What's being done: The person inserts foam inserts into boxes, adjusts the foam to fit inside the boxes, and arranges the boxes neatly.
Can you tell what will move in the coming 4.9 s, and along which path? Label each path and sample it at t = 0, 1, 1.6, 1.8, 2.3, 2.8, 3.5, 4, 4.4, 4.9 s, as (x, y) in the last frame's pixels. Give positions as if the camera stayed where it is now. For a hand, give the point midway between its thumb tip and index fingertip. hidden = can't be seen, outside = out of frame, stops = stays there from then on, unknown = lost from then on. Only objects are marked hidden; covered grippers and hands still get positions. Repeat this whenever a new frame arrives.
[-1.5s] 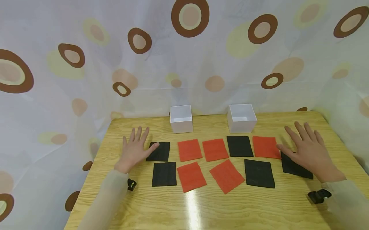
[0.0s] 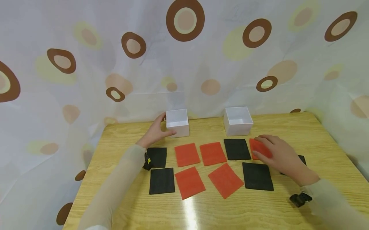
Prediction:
red foam square: (190, 183) (190, 183) (190, 183) (190, 183) (190, 183) (190, 185) (190, 182) (194, 158) (190, 137) (184, 121)
right hand: (256, 146) (224, 158) (201, 176) (199, 178) (198, 178) (197, 178) (198, 176) (203, 154) (200, 135) (193, 120)

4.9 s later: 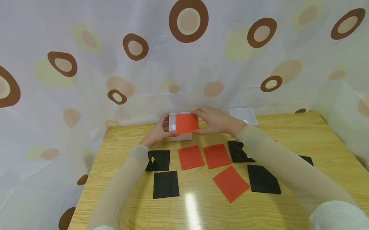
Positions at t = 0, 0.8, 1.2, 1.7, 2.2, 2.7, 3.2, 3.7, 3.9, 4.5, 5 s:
red foam square: (187, 123) (181, 119) (180, 120) (180, 119) (180, 121) (180, 121) (179, 122) (178, 123) (177, 124) (174, 125) (179, 125)
right hand: (197, 122) (189, 118) (188, 117) (187, 117) (188, 121) (185, 129) (182, 130) (179, 130) (178, 132) (178, 133) (181, 128)

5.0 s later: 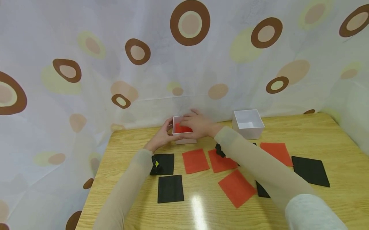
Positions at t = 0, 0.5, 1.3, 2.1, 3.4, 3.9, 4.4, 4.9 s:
red foam square: (195, 161) (195, 161) (195, 161) (195, 161) (195, 159) (196, 148) (193, 133) (188, 124)
right hand: (185, 131) (196, 128) (206, 153) (204, 159) (203, 155) (206, 145) (203, 132) (197, 124)

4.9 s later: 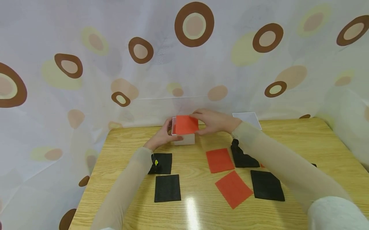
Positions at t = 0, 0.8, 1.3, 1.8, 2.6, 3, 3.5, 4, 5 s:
right hand: (197, 124) (191, 124) (192, 124) (192, 125) (180, 133) stops

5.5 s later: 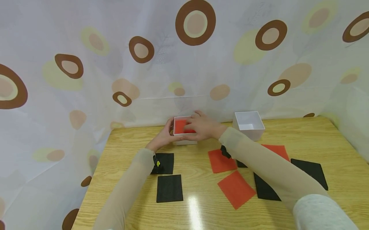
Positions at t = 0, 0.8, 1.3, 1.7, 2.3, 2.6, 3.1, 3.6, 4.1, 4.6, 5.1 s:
right hand: (188, 135) (186, 137) (188, 136) (190, 137) (185, 137) (187, 136) (198, 130) (211, 138) (222, 147) (229, 156) (229, 158)

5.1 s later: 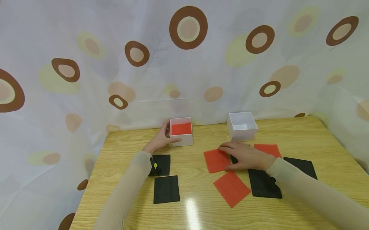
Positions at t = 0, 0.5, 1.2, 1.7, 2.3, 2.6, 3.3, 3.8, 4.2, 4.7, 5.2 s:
red foam square: (217, 160) (217, 161) (218, 159) (217, 158) (217, 159) (218, 158) (212, 146) (205, 138) (197, 131) (187, 126) (182, 124)
right hand: (224, 157) (224, 158) (222, 157) (222, 155) (220, 156) (221, 156) (218, 144) (212, 137) (204, 130) (194, 125) (188, 124)

